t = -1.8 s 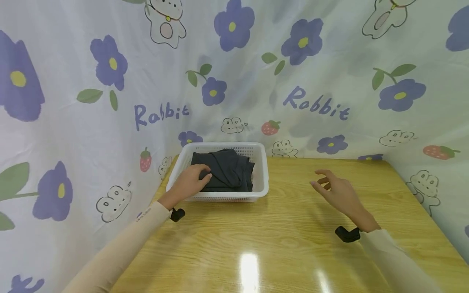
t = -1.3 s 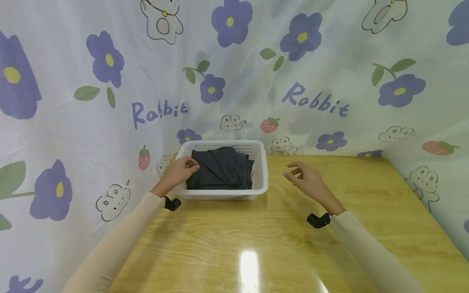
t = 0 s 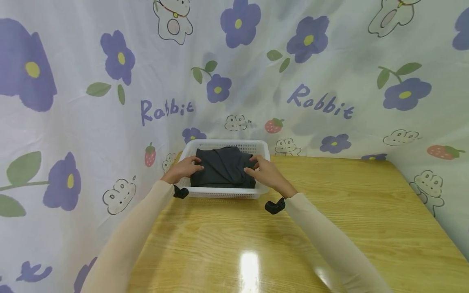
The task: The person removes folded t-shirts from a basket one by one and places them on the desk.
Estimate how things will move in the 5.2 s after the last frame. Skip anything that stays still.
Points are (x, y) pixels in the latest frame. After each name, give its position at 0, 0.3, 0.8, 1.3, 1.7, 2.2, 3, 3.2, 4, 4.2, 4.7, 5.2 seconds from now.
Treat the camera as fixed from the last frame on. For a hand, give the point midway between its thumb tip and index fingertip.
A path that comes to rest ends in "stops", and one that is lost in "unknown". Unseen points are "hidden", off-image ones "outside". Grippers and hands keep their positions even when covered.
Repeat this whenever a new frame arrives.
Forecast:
dark gray folded t-shirt: (224, 168) (223, 167) (223, 167) (224, 167) (224, 167) (224, 167) (223, 163) (224, 162) (229, 160) (232, 159) (240, 157) (247, 156)
left hand: (194, 164) (195, 161) (192, 160) (196, 158) (200, 162) (200, 164) (197, 161) (198, 160) (201, 156) (203, 155) (211, 153) (218, 152)
right hand: (239, 165) (236, 167) (237, 166) (234, 165) (231, 166) (227, 169) (228, 166) (229, 164) (237, 158) (240, 156) (249, 155) (257, 154)

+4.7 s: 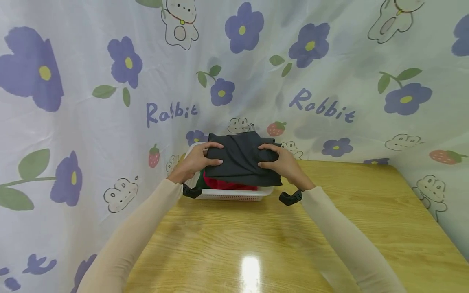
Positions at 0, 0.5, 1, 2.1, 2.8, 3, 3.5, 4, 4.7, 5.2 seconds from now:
dark gray folded t-shirt: (243, 158) (249, 157) (235, 155) (235, 153) (236, 153) (237, 152) (246, 151) (259, 154) (280, 160) (296, 164)
left hand: (214, 155) (221, 153) (208, 150) (209, 145) (210, 143) (210, 142) (219, 143) (231, 147) (252, 154) (267, 158)
right hand: (251, 156) (259, 156) (244, 156) (244, 153) (245, 152) (246, 151) (256, 151) (269, 154) (290, 158) (307, 163)

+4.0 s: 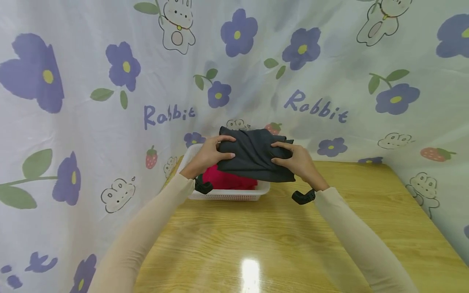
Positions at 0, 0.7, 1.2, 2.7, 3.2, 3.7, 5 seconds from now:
dark gray folded t-shirt: (255, 154) (276, 159) (291, 163) (331, 176) (341, 181) (345, 186) (341, 189)
left hand: (227, 147) (248, 154) (262, 158) (303, 169) (313, 177) (319, 180) (315, 186)
right hand: (265, 153) (286, 158) (301, 162) (343, 174) (352, 181) (356, 185) (354, 189)

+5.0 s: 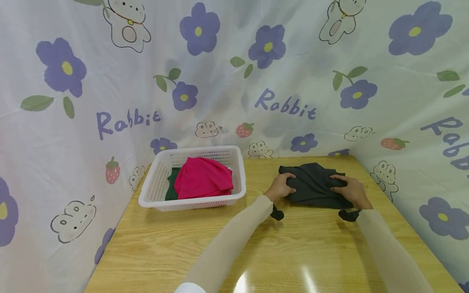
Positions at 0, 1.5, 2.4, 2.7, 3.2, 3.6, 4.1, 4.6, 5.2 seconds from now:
left hand: (290, 184) (282, 174) (248, 163) (234, 162) (212, 164) (197, 162) (184, 162) (179, 164) (179, 167)
right hand: (325, 183) (313, 174) (279, 169) (268, 168) (255, 170) (242, 171) (225, 174) (210, 176) (204, 178)

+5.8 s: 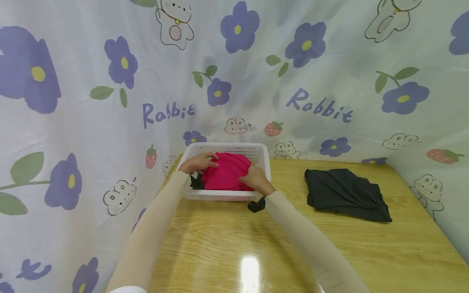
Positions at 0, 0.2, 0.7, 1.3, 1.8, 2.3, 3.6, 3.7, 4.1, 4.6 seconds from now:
bright pink folded t-shirt: (227, 172) (227, 172) (227, 173) (228, 172) (226, 172) (227, 170) (239, 168) (241, 167) (252, 169) (267, 174)
left hand: (210, 162) (210, 163) (211, 165) (212, 171) (209, 170) (207, 166) (219, 164) (220, 164) (229, 164) (242, 169)
right hand: (235, 175) (235, 181) (234, 177) (233, 172) (229, 170) (230, 166) (246, 160) (249, 160) (260, 160) (275, 165)

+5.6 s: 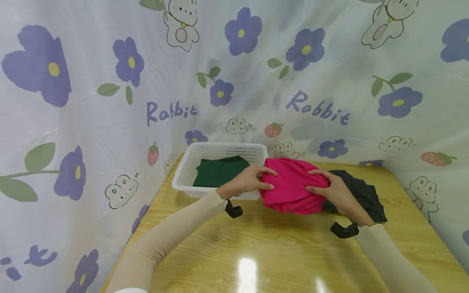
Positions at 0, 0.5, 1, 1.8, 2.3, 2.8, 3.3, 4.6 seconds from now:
bright pink folded t-shirt: (292, 186) (304, 197) (310, 208) (310, 225) (309, 231) stops
left hand: (269, 183) (280, 194) (286, 207) (285, 226) (282, 233) (280, 234) (279, 235) (272, 213)
right hand: (301, 180) (312, 191) (318, 203) (318, 219) (316, 226) (315, 228) (315, 229) (324, 204)

